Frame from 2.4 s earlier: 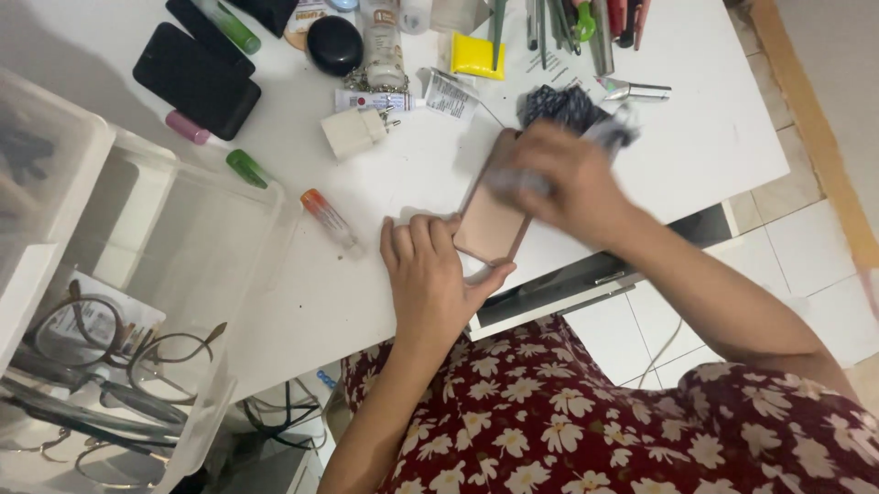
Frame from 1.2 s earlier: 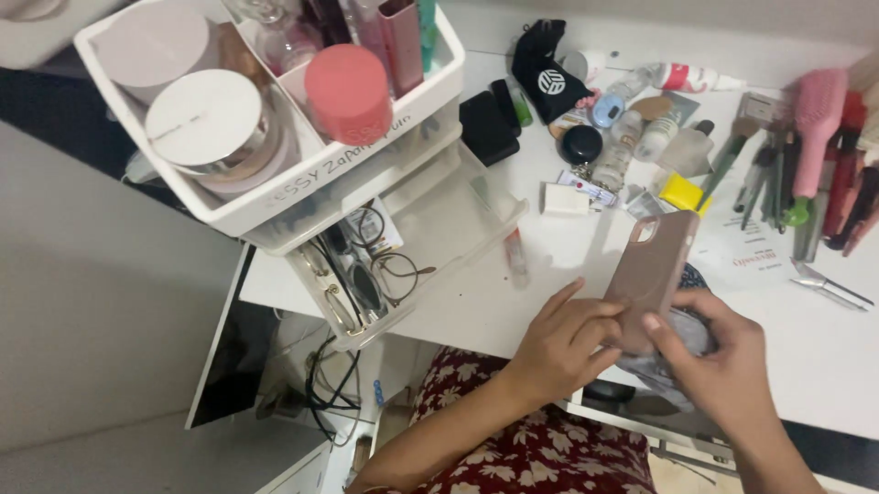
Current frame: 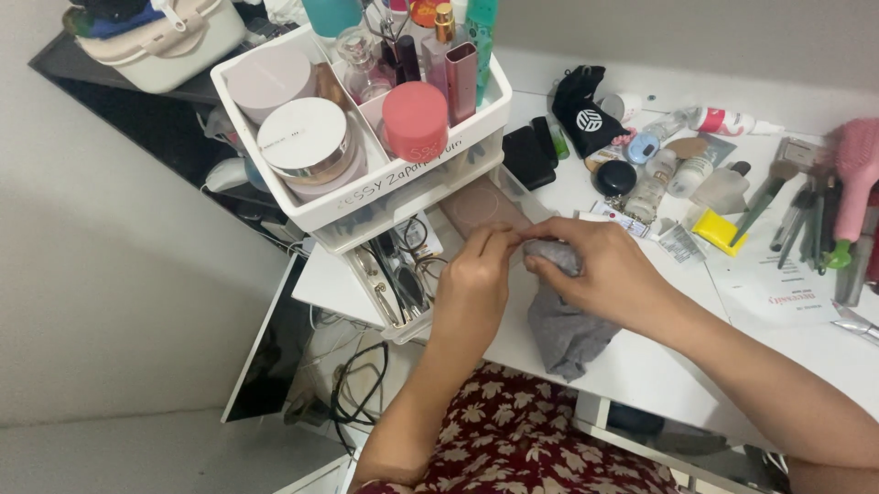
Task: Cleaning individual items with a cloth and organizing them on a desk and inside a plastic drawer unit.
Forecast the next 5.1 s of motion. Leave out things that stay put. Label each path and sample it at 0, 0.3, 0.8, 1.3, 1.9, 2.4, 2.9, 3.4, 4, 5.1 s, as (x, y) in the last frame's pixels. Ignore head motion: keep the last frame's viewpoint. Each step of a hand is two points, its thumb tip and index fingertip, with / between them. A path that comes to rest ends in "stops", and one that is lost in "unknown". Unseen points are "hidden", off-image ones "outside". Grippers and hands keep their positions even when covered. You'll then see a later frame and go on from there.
pink power bank: (483, 211) (485, 219) (488, 217) (486, 219) (505, 218) stops
grey patterned cloth: (566, 318) (566, 331) (569, 335) (572, 337) (640, 305) (627, 300) (639, 299) (644, 292) (619, 289) (564, 284)
clear vial with green cap: hidden hidden hidden hidden hidden hidden (561, 245) (562, 256) (558, 273) hidden
left hand: (510, 250)/(512, 235) (510, 262)/(474, 249) (523, 285)/(497, 257) (523, 287)/(482, 251) (626, 345)/(612, 279) (571, 299)/(543, 238) (570, 312)/(559, 260) (565, 295)/(555, 262) (562, 305)/(545, 266) (554, 318)/(539, 290)
right hand: (532, 266)/(522, 238) (540, 274)/(511, 240) (534, 298)/(505, 258) (531, 293)/(511, 254) (659, 284)/(639, 253) (584, 330)/(591, 278) (577, 304)/(567, 279) (580, 289)/(575, 270) (607, 309)/(634, 257) (568, 311)/(571, 281)

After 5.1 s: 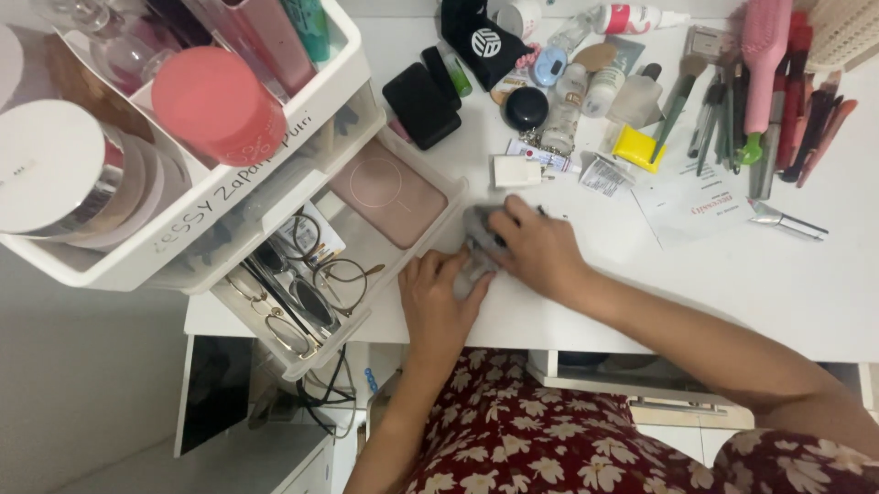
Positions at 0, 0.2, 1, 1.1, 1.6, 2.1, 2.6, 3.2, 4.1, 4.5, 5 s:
grey patterned cloth: (492, 236) (488, 241) (518, 217) (508, 229) (504, 249) (502, 247) (500, 241) (508, 260) (504, 256) (516, 235) (505, 248)
clear vial with orange cap: hidden hidden (486, 260) hidden hidden hidden (479, 275) (479, 254) (476, 286) (488, 268) (486, 285)
left hand: (485, 278)/(464, 252) (484, 280)/(466, 251) (484, 276)/(466, 266) (481, 278)/(465, 267) (488, 288)/(470, 280) (486, 285)/(471, 278) (484, 271)/(468, 276) (490, 288)/(471, 263) (496, 289)/(478, 283) stops
right hand: (501, 263)/(498, 232) (501, 255)/(505, 226) (514, 218)/(518, 195) (517, 229)/(514, 197) (505, 260)/(508, 239) (503, 270)/(502, 244) (498, 257)/(502, 233) (503, 278)/(505, 254) (505, 283)/(495, 253) (508, 258)/(507, 233) (514, 263)/(506, 235)

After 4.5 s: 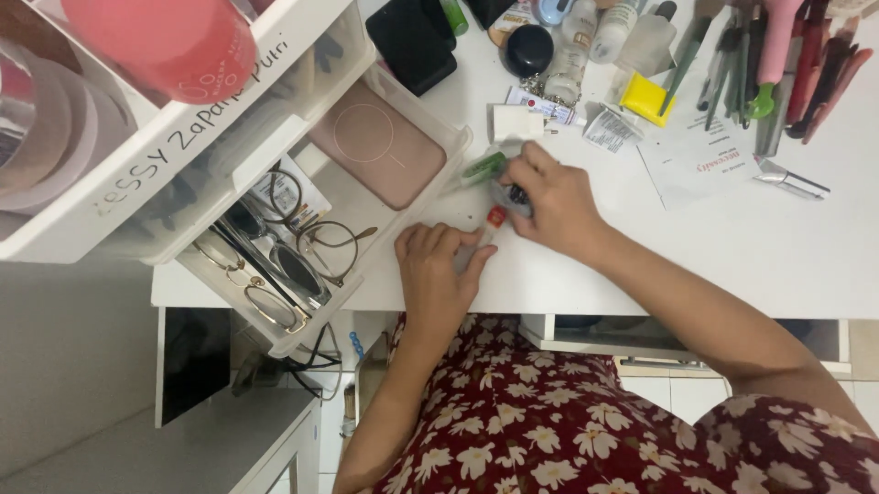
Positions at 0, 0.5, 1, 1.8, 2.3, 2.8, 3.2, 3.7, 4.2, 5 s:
grey patterned cloth: (515, 195) (503, 209) (511, 198) (505, 64) (535, 98) (587, 184) (584, 179) (549, 220) (564, 193) (550, 225)
clear vial with orange cap: (486, 231) (484, 248) (484, 236) (503, 206) (497, 202) stops
clear vial with green cap: (453, 15) (453, 15) (453, 15) (463, 12) (479, 18) (563, 189) (552, 208) (549, 220) (546, 231) (540, 237)
left hand: (494, 251)/(476, 246) (488, 253)/(470, 247) (489, 251)/(467, 254) (506, 237)/(494, 224) (525, 222)/(512, 188) (543, 219)/(536, 188) (543, 249)/(521, 231) (536, 259)/(516, 249) (540, 257)/(520, 250) (533, 260)/(518, 252)
right hand: (506, 219)/(506, 192) (512, 226)/(505, 195) (508, 228)/(500, 201) (465, 28)/(471, 14) (503, 57)/(524, 39) (604, 197)/(553, 166) (572, 208)/(581, 153) (556, 251)/(539, 219) (557, 230)/(555, 196) (557, 261)/(534, 223)

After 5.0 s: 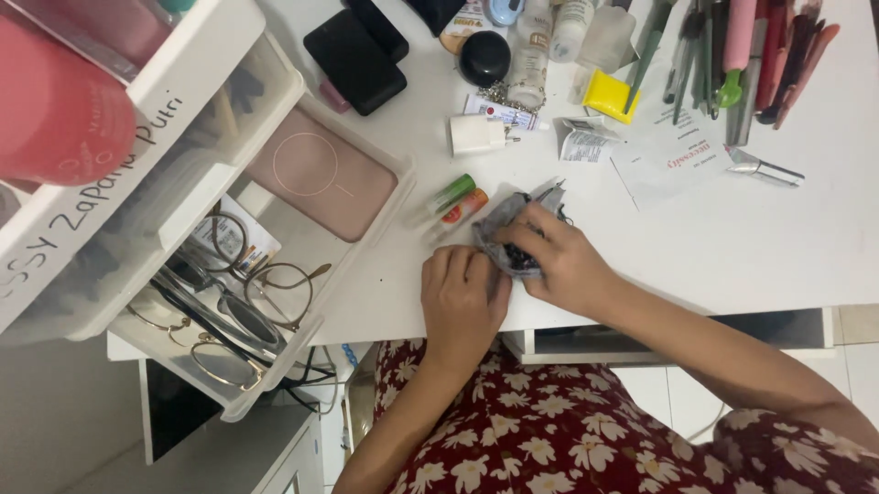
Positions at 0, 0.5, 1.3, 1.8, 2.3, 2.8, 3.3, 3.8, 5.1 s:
grey patterned cloth: (518, 232) (536, 217) (566, 251) (548, 208) (542, 233) (535, 232) (529, 247) (542, 233) (547, 228)
clear vial with green cap: (497, 254) (494, 259) (514, 266) (516, 259) (514, 257) (520, 258) hidden hidden (494, 251)
left hand: (504, 270)/(487, 264) (502, 264)/(489, 253) (510, 273)/(505, 250) (511, 275)/(491, 276) (518, 279)/(499, 278) (523, 281)/(505, 278) (524, 281)/(507, 277) (524, 281)/(507, 280) (496, 273)/(475, 268)
right hand: (530, 267)/(501, 233) (544, 252)/(509, 214) (545, 268)/(533, 242) (532, 226)/(536, 194) (551, 245)/(555, 220) (544, 261)/(539, 232) (539, 272)/(531, 242) (546, 248)/(543, 217) (516, 208)/(537, 157)

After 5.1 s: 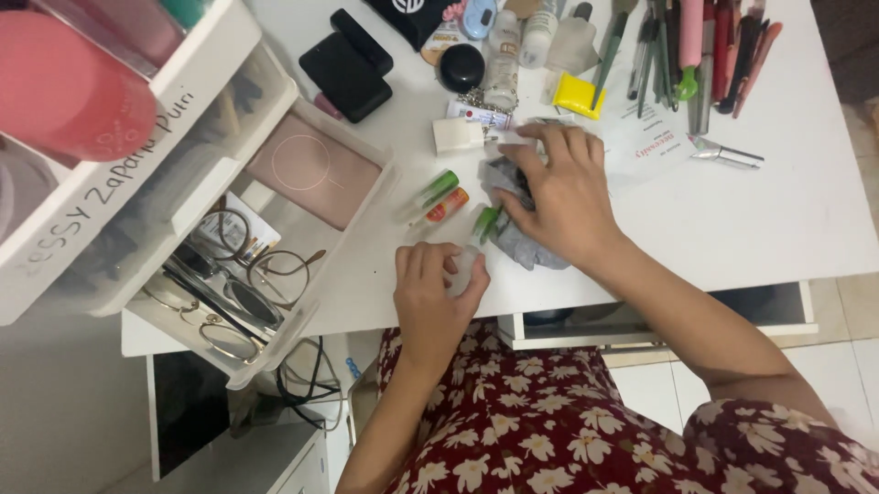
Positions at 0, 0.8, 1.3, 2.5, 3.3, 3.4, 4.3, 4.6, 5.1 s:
grey patterned cloth: (525, 217) (531, 259) (531, 259) (531, 259) (531, 259) (531, 259) (531, 259) (531, 259) (570, 197)
clear vial with orange cap: (438, 213) (440, 216) (302, 209) (304, 225) (279, 218) (281, 213) (270, 202) stops
clear vial with green cap: (429, 195) (350, 196) (284, 197) (281, 235) (259, 229) (261, 226) (256, 219) stops
clear vial with green cap: (475, 239) (411, 276) (290, 280) (292, 269) (283, 246) (280, 246) (246, 237) stops
small white ointment tube: (481, 115) (481, 115) (481, 115) (481, 115) (481, 115) (481, 115) (481, 115) (481, 115) (563, 116)
left hand: (480, 262)/(460, 258) (416, 301)/(386, 284) (240, 277)/(217, 290) (260, 295)/(239, 286) (252, 291)/(236, 281) (257, 290)/(225, 278) (343, 274)/(266, 225) (539, 284)/(499, 206) (540, 137)/(550, 109)
right hand: (497, 200)/(513, 151) (450, 237)/(431, 216) (292, 258)/(279, 240) (280, 263)/(220, 216) (301, 267)/(256, 252) (295, 253)/(278, 248) (342, 272)/(274, 214) (487, 265)/(460, 169) (547, 225)/(547, 192)

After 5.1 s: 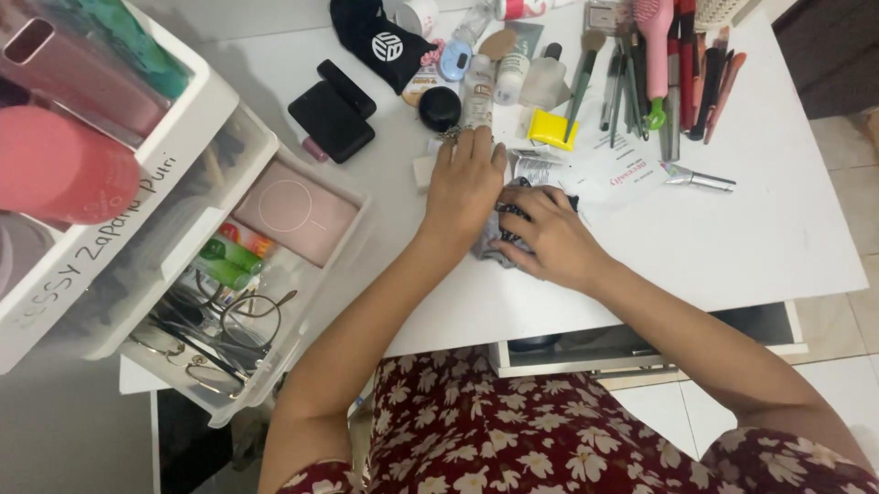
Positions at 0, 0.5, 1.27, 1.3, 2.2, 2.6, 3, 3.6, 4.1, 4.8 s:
grey patterned cloth: (519, 226) (544, 186) (552, 171) (555, 170) (540, 218) (533, 231) (532, 225) (526, 222) (534, 226) (526, 241)
small white ointment tube: (511, 155) (473, 175) (516, 179) (518, 178) (506, 192) (500, 191) (499, 189) (498, 199) (503, 206) (490, 196)
left hand: (489, 175)/(495, 150) (496, 170)/(485, 153) (484, 168)/(484, 167) (484, 169)/(483, 170) (492, 185)/(484, 187) (499, 192)/(487, 193) (481, 177)/(470, 181) (493, 191)/(482, 193) (492, 190)/(477, 195) (469, 171)/(462, 177)
right hand: (501, 254)/(499, 223) (546, 193)/(543, 168) (581, 142)/(564, 130) (583, 139)/(565, 127) (524, 209)/(518, 197) (512, 210)/(514, 226) (522, 208)/(511, 207) (513, 205)/(508, 202) (516, 214)/(515, 213) (518, 227)/(506, 213)

